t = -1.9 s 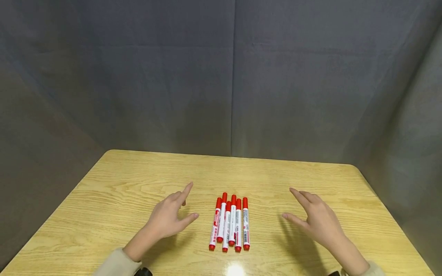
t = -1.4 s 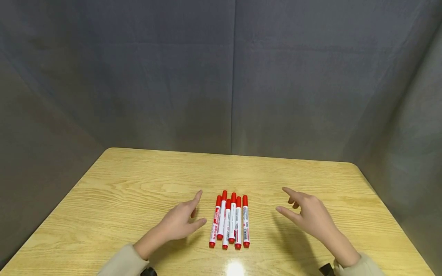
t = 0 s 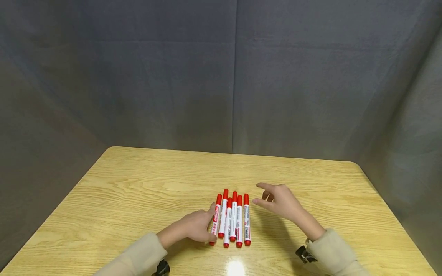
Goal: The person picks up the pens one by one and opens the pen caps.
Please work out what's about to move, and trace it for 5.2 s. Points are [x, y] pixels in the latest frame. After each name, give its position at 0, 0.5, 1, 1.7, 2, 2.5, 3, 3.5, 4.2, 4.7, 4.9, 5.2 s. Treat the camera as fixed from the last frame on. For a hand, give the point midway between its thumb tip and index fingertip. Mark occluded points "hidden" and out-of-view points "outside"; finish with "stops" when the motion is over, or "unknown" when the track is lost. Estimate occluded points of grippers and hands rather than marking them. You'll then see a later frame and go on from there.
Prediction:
white and red marker: [215, 222] [212, 217] [214, 213] [218, 205] [222, 206] [224, 207] [228, 204] [226, 202] [225, 198] [229, 199] [229, 199] hidden
red marker cap: [219, 199] [218, 198] [219, 193] [227, 181] [229, 181] [236, 182] [239, 181] [239, 178] [237, 174] [242, 175] [242, 175] hidden
left hand: [217, 215] [215, 210] [217, 204] [222, 197] [224, 197] [228, 198] [231, 196] stops
right hand: [253, 190] [249, 191] [247, 190] [238, 177] [232, 176] [231, 180] [234, 177] [235, 173] [236, 173] [237, 177] [239, 176] unknown

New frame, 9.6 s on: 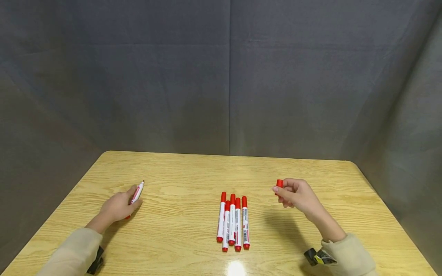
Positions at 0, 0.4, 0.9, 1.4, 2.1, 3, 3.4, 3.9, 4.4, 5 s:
red marker cap: [279, 186] [284, 187] [288, 188] [292, 188] [297, 191] stops
left hand: [145, 189] [145, 186] [155, 185] [171, 187] [188, 193] [200, 197] [207, 201] [213, 206] [219, 209] [219, 211]
right hand: [272, 189] [277, 189] [282, 189] [285, 188] [290, 192] [293, 192] [294, 188] [284, 185] [273, 184] [259, 186]

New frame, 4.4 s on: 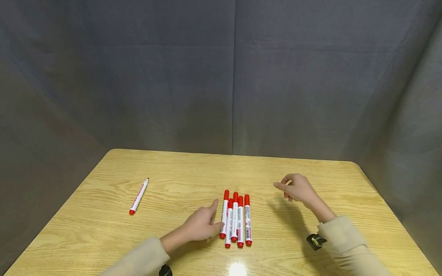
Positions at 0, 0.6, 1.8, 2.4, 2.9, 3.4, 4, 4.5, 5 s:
white and red marker: [224, 217] [223, 216] [232, 213] [233, 209] [228, 212] [214, 208] [196, 198] [180, 190] [160, 187]
red marker cap: [227, 195] [227, 194] [240, 190] [244, 185] [278, 169] [272, 177] [272, 181] stops
left hand: [222, 207] [222, 209] [233, 207] [235, 201] [232, 209] [221, 200] [201, 192] [185, 186] [166, 182]
right hand: [275, 183] [261, 185] [240, 190] [242, 184] [273, 168] [266, 177] [267, 181] stops

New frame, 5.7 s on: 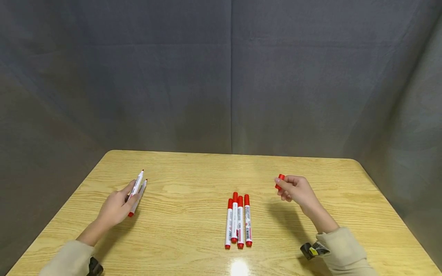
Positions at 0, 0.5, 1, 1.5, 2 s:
white and red marker: [135, 189] [132, 191] [137, 195] [141, 196] [143, 197]
red marker cap: [280, 182] [283, 182] [285, 183] [294, 181] hidden
right hand: [274, 182] [276, 183] [279, 183] [286, 181] unknown

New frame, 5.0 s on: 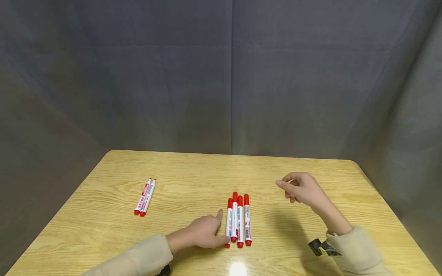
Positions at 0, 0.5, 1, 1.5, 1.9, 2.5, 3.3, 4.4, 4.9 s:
white and red marker: [229, 225] [222, 223] [223, 215] [227, 212] [233, 211] [235, 211] [234, 205] [237, 199] [235, 195]
red marker cap: [230, 203] [229, 202] [229, 194] [236, 189] [242, 187] [245, 185] [246, 182] [252, 175] [253, 172]
left hand: [226, 219] [223, 219] [224, 209] [230, 206] [235, 206] [238, 204] [238, 198] [241, 194] [239, 192]
right hand: [275, 182] [268, 185] [262, 190] [247, 191] [240, 186] [241, 185] [242, 180] [248, 176] [249, 172]

